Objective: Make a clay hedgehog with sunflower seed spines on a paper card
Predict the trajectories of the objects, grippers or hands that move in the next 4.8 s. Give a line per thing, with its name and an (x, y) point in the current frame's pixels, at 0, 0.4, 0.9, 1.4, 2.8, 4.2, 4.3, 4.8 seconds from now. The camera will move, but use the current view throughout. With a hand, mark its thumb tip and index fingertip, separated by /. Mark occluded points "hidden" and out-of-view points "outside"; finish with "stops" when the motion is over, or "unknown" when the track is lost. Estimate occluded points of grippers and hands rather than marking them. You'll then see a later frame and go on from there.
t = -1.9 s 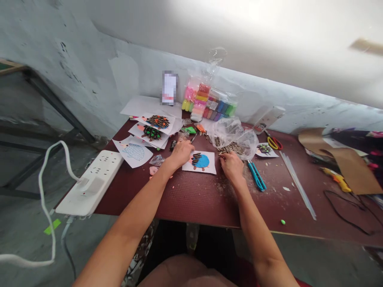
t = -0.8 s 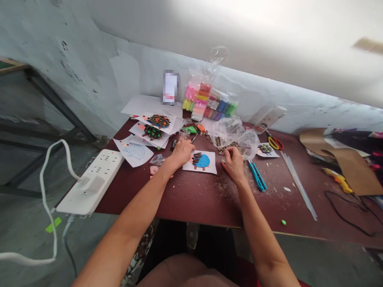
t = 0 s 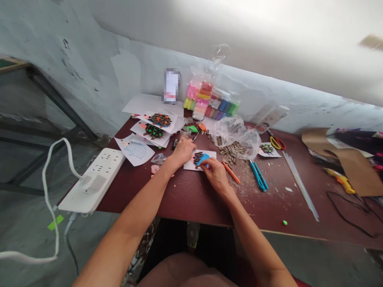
right hand: (201, 165)/(199, 168) (201, 163)/(199, 166) (201, 163)/(198, 165) (201, 163)/(197, 167) (221, 152)/(219, 152) stops

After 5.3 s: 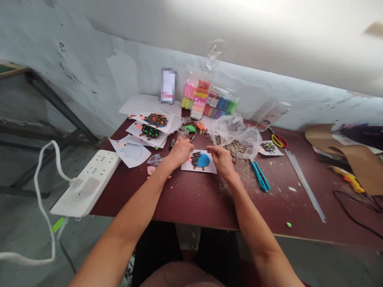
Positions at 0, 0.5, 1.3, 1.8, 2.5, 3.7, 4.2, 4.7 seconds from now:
striped sunflower seed: hidden hidden hidden hidden hidden (209, 135) (208, 154) (207, 154)
right hand: (211, 150)/(205, 149) (209, 151)/(204, 151) (205, 152)/(202, 154) (204, 151)/(201, 155) (216, 142)/(212, 137) (212, 140)/(208, 140) (211, 155)/(207, 155) (211, 155)/(207, 155)

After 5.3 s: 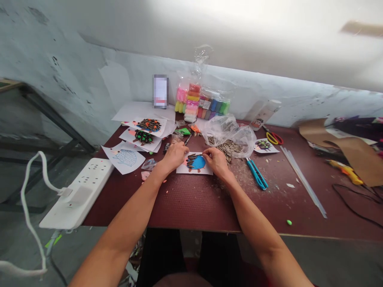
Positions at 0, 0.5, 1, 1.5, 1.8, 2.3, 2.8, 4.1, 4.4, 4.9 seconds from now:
striped sunflower seed: hidden hidden hidden hidden hidden hidden hidden hidden (206, 136) (203, 155)
right hand: (205, 155)/(201, 155) (204, 156)/(200, 156) (202, 155)/(199, 156) (206, 150)/(202, 148) (200, 142)/(196, 142) (200, 139)/(198, 140) (199, 137)/(196, 138) (207, 129)/(206, 128) (210, 140)/(206, 139) (205, 156)/(202, 156)

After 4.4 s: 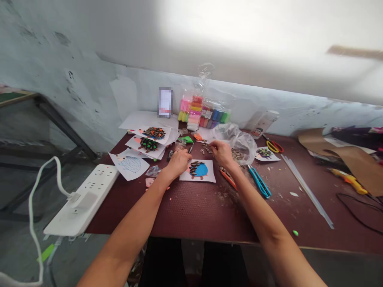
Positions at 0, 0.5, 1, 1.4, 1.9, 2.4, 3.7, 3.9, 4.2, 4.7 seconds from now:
striped sunflower seed: (208, 144) (205, 163) (203, 163) (201, 164) (200, 164) hidden hidden hidden hidden hidden
striped sunflower seed: hidden hidden hidden hidden hidden hidden (211, 153) (206, 162) (204, 164) (202, 164)
right hand: (212, 147)/(208, 147) (207, 164)/(204, 164) (206, 164)/(203, 165) (205, 164)/(202, 165) (203, 163)/(201, 165) (209, 159)/(206, 159) (211, 155)/(211, 157) (208, 161)/(208, 162) (206, 164)/(205, 164) (206, 164)/(203, 165)

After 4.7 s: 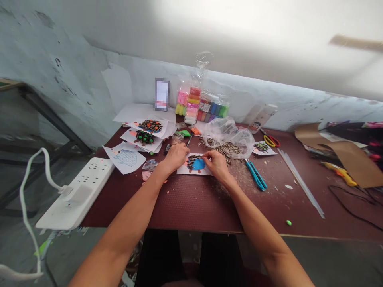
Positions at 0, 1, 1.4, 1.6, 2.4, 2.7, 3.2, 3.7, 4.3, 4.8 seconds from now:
striped sunflower seed: hidden hidden hidden hidden hidden hidden (204, 143) (201, 159) (198, 159) (198, 160)
right hand: (204, 158)/(201, 158) (201, 159)/(199, 160) (200, 158)/(198, 160) (200, 158)/(197, 160) (205, 148)/(202, 148) (200, 144)/(198, 143) (206, 145)/(204, 146) (204, 159)/(201, 159) stops

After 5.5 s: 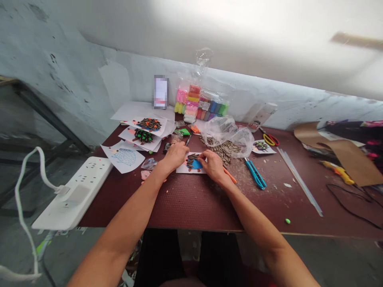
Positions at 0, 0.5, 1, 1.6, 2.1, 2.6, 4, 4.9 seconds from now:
striped sunflower seed: hidden hidden (207, 142) (201, 159) (198, 158) (197, 158) hidden hidden
right hand: (199, 158)/(198, 160) (211, 151)/(207, 150) (209, 145)/(207, 146) (203, 159)/(201, 161) (201, 159)/(198, 160) (198, 158)/(197, 161) (211, 146)/(209, 140) (210, 143)/(207, 142)

